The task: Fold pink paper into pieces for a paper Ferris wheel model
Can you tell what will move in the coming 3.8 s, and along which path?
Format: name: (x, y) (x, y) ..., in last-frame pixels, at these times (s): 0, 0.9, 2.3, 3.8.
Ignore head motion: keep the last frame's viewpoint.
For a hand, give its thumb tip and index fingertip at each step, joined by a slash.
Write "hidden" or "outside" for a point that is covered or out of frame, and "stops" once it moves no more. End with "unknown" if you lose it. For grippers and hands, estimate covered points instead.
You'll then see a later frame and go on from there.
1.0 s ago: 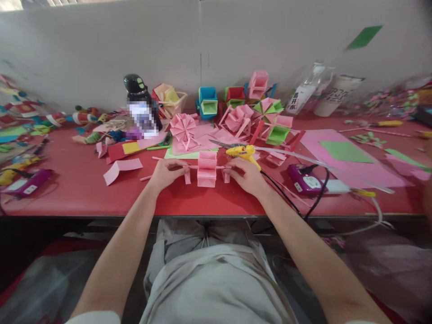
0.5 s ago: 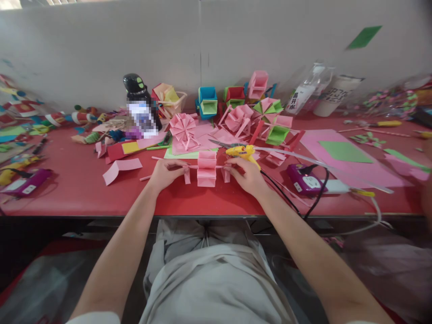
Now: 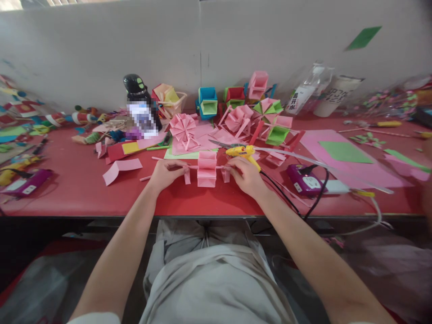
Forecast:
right hand: (227, 168)/(226, 169) (227, 167)/(227, 170) (222, 172)/(227, 176) (226, 168)/(228, 178)

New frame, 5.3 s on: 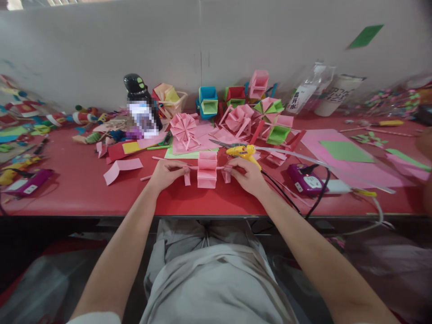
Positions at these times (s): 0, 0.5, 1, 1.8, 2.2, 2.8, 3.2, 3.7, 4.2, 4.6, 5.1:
rolled pink paper rod: (147, 177) (147, 177) (147, 177) (147, 177) (147, 177) (147, 177) (147, 177) (147, 177) (147, 177) (147, 177) (165, 171)
left hand: (190, 170)/(189, 168) (191, 171)/(190, 169) (191, 171)/(190, 170) (193, 173)/(190, 167) (194, 176)/(191, 166) (194, 185)/(189, 165) (194, 187)/(192, 162) (194, 187)/(192, 162) (194, 187)/(191, 163) (194, 187)/(193, 162) (154, 175)/(155, 172)
right hand: (227, 168)/(227, 172) (228, 168)/(228, 172) (227, 168)/(228, 173) (226, 170)/(227, 168) (224, 173)/(225, 168) (221, 181)/(222, 165) (219, 181)/(220, 165) (218, 181)/(219, 170) (218, 182)/(219, 167) stops

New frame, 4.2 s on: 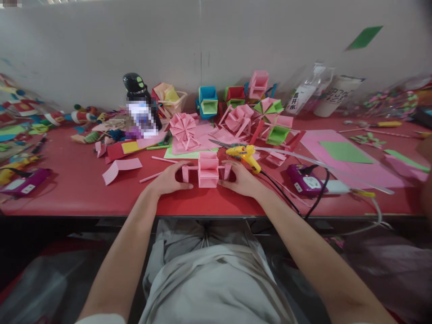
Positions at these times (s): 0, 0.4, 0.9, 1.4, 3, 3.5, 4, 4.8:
pink paper Ferris wheel with wide axle: (208, 169) (208, 169) (207, 170) (207, 169) (207, 166) (207, 164) (207, 160) (204, 163)
rolled pink paper rod: (154, 176) (154, 176) (164, 171) (165, 178) (182, 181) (185, 178) (181, 171) (181, 178)
left hand: (193, 187)/(191, 163) (193, 187)/(192, 162) (154, 175)/(154, 172) (152, 180)/(152, 182) (172, 179)/(172, 180) (174, 176)/(174, 177) (171, 170)/(172, 169) (173, 179)/(170, 175)

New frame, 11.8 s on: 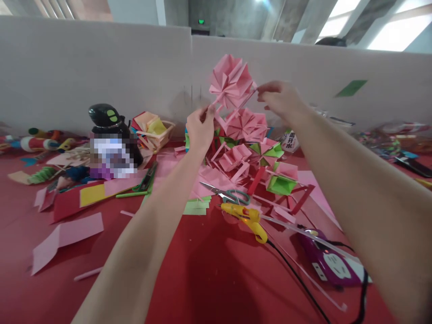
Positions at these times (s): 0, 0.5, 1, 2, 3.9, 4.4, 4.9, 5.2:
pink paper Ferris wheel with wide axle: (232, 83) (251, 73) (241, 102) stops
pink paper Ferris wheel: (245, 125) (245, 125) (245, 125) (231, 122) (246, 132) stops
small folded pink paper pieces: (45, 198) (45, 198) (45, 198) (45, 198) (51, 188) (18, 208) (161, 201) (171, 201)
small folded pink paper piece: hidden hidden hidden hidden (165, 150) (160, 196) (178, 196) (181, 196)
left hand: (219, 105)/(218, 110) (217, 109)/(209, 96) (212, 152)/(214, 147) (211, 133)/(210, 130) (55, 200)/(57, 182) (36, 205)/(32, 200) (160, 196)/(161, 185) (170, 196)/(173, 185)
right hand: (260, 99)/(255, 92) (255, 98)/(262, 90) (249, 114)/(253, 115) (235, 121)/(237, 109) (164, 151)/(168, 151) (156, 196)/(157, 201) (179, 200)/(182, 192) (178, 197)/(180, 191)

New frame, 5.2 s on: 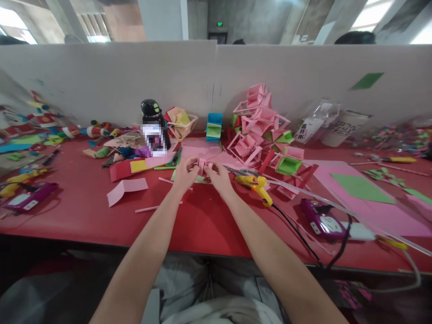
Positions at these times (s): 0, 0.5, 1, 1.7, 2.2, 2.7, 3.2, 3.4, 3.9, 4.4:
small folded pink paper pieces: (201, 167) (201, 168) (206, 169) (202, 169) (176, 172) (150, 175) stops
pink paper strip: (198, 160) (198, 160) (198, 160) (198, 160) (198, 160) (198, 160) (197, 162) (183, 153) (173, 144) (186, 153)
left hand: (198, 167)/(200, 160) (195, 167)/(199, 159) (203, 171)/(209, 163) (199, 172)/(203, 161) (158, 169)/(165, 160) (183, 170)/(190, 164) (186, 163)/(189, 162) (174, 157)/(177, 154) (167, 160)/(174, 155) (174, 163)/(180, 157)
right hand: (204, 167)/(205, 165) (205, 169)/(204, 164) (210, 168)/(209, 165) (215, 156)/(200, 163) (194, 170)/(188, 175) (197, 181)/(196, 173) (200, 181)/(200, 178) (199, 182)/(196, 179) (194, 183)/(186, 183) (192, 165)/(189, 167)

